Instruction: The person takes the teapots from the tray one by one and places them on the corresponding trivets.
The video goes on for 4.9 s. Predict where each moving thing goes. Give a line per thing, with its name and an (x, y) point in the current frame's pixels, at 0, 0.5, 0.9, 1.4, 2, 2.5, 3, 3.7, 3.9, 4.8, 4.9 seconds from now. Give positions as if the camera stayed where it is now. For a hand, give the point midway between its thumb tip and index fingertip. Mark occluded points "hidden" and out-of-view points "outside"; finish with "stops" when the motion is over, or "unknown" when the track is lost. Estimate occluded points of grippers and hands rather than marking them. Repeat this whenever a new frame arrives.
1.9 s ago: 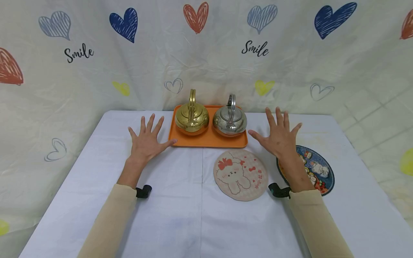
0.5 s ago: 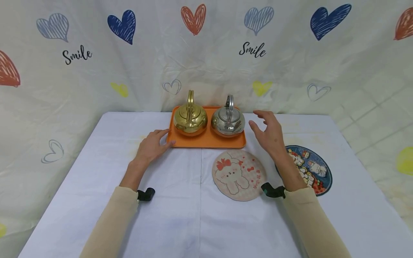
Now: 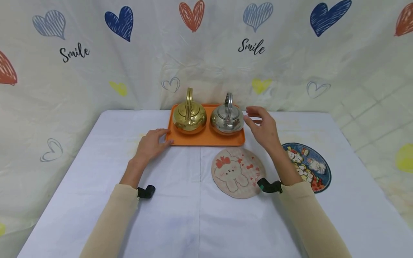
right hand: (251, 112) (246, 110) (240, 108) (238, 107) (234, 108) (233, 108) (234, 109) (237, 110) (238, 109) (244, 110) (245, 110)

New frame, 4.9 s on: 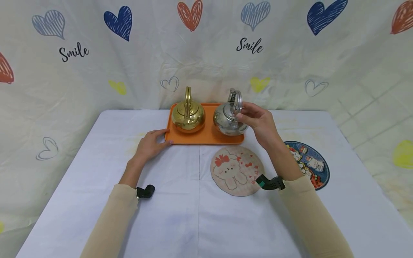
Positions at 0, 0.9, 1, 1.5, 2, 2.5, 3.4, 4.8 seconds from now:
silver teapot: (231, 118) (237, 119) (238, 119) (244, 120) (250, 121) (258, 124) (266, 127) (283, 132)
right hand: (243, 109) (250, 111) (251, 111) (257, 111) (264, 113) (272, 116) (283, 120) (304, 124)

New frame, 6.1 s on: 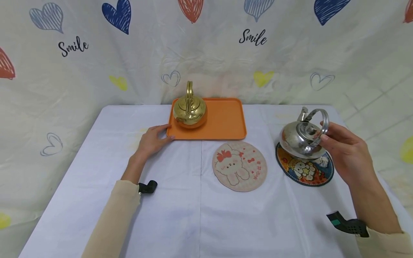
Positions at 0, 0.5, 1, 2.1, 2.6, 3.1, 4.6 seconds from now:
silver teapot: (303, 138) (309, 144) (309, 147) (309, 150) stops
right hand: (329, 130) (337, 133) (340, 136) (341, 143) (343, 135) (346, 124) (320, 109)

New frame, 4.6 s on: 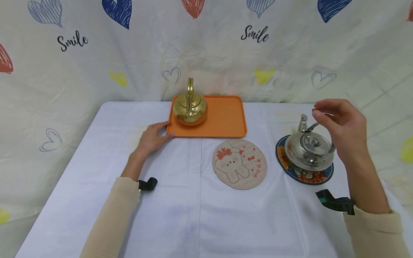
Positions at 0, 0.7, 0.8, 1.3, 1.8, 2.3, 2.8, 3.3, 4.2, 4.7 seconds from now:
right hand: (322, 108) (299, 105) (296, 105) (284, 105) (275, 105) (267, 107) (258, 109) (254, 110) (245, 112) (240, 111)

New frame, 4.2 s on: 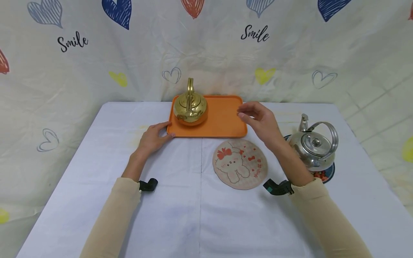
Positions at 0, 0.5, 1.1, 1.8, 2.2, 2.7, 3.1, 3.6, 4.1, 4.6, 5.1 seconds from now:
right hand: (245, 111) (240, 111) (234, 110) (228, 110) (224, 110) (220, 110) (215, 110) (210, 110) (206, 109) (203, 107) (200, 106)

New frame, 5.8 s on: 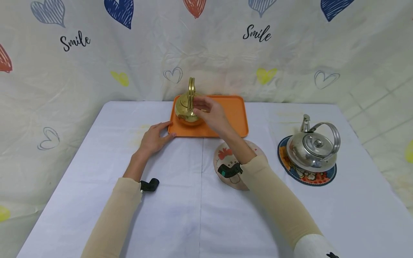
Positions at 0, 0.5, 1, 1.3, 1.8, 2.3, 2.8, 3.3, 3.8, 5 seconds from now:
gold teapot: (192, 108) (191, 107) (191, 109) (191, 110) (192, 110) (192, 111) (193, 112) (196, 111) (201, 112) (206, 114)
right hand: (198, 104) (196, 100) (196, 98) (197, 99) (198, 99) (198, 99) (199, 100) (202, 100) (206, 101) (214, 102)

